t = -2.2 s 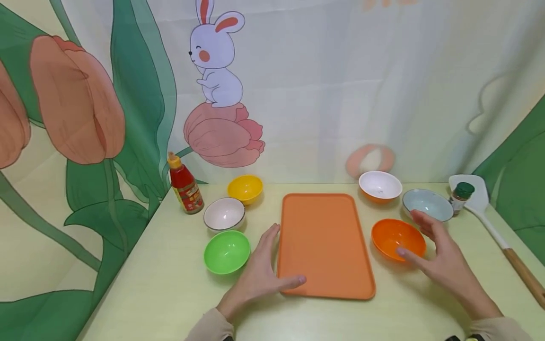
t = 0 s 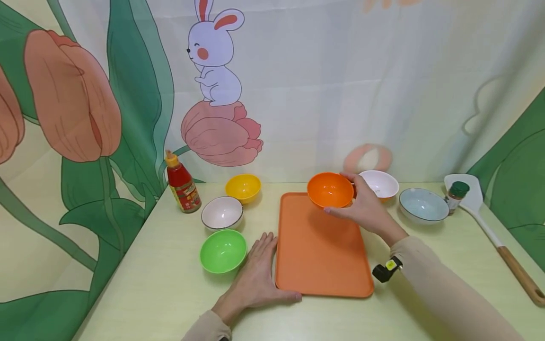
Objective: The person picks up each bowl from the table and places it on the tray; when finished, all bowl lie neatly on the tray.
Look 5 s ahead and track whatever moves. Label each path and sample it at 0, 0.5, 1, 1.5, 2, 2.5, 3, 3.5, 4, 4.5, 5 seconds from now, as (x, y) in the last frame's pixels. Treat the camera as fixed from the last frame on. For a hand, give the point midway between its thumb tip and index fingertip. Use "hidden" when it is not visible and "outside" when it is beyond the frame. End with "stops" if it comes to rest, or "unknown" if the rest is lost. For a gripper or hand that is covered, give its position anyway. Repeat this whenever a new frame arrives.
orange bowl: (330, 191) (302, 184) (293, 189) (293, 193) stops
right hand: (328, 189) (302, 182) (294, 187) (294, 189) (301, 184) (323, 170) (368, 163) (409, 170) (426, 189) (425, 201) (417, 202)

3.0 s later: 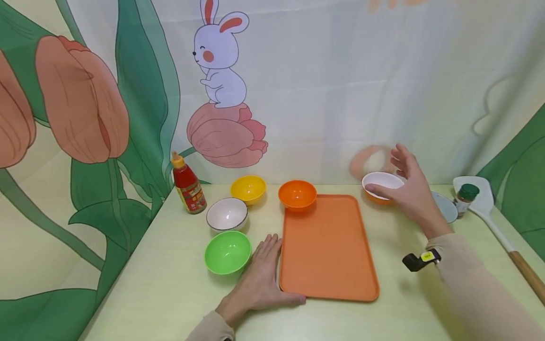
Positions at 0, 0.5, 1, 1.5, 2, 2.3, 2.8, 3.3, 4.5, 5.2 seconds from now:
light blue bowl: (442, 207) (442, 207) (442, 207) (442, 207) (433, 208) (433, 209) (433, 207) (414, 195) (348, 194) (339, 198)
right hand: (374, 164) (417, 172) (433, 191) (433, 204) (425, 205) (424, 205) (423, 203) (404, 192) (343, 191) (335, 195)

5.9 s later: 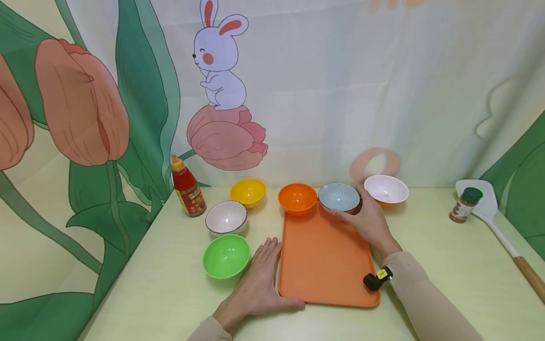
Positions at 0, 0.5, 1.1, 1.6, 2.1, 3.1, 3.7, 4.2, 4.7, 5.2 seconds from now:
right hand: (336, 194) (341, 191) (366, 175) (387, 171) (393, 179) (385, 191) (381, 191) (383, 190) (389, 187) (386, 192)

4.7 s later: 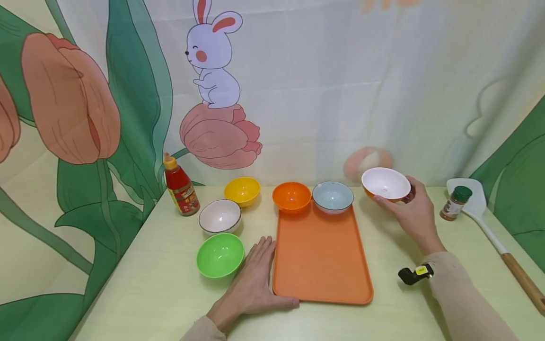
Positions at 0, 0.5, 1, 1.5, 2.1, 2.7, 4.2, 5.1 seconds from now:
white bowl with orange outside: (386, 185) (381, 189) (364, 210) (346, 230) stops
right hand: (381, 186) (379, 191) (363, 210) (346, 226) (344, 228) (347, 224) (359, 259) (352, 266)

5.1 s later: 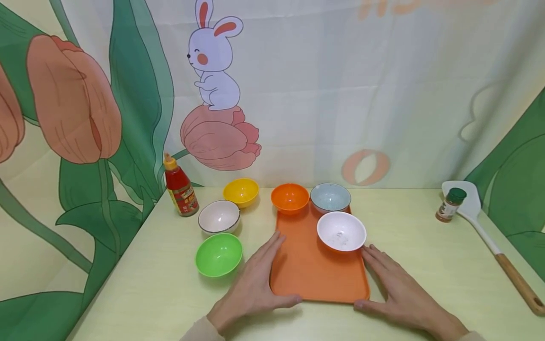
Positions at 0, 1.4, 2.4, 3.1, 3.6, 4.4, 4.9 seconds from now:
green bowl: (219, 256) (219, 256) (218, 255) (235, 238) (268, 220) (287, 221) (291, 226)
left hand: (292, 256) (214, 247) (219, 249) (234, 234) (264, 218) (282, 216) (286, 221)

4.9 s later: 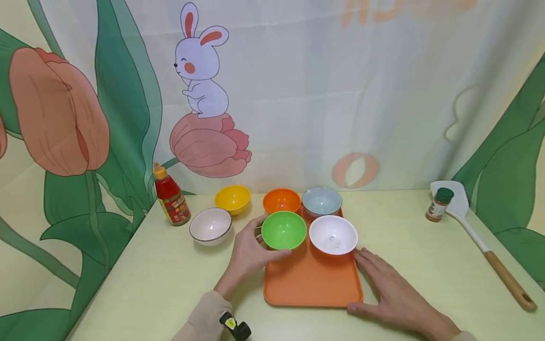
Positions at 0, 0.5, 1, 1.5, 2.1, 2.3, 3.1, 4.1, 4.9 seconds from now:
cream bowl with dark rim: (210, 226) (210, 226) (210, 226) (210, 226) (210, 226) (210, 226) (211, 226) (233, 214) (285, 230)
left hand: (278, 226) (280, 229) (280, 228) (262, 208) (216, 204) (214, 210) (213, 220) (234, 209) (281, 223)

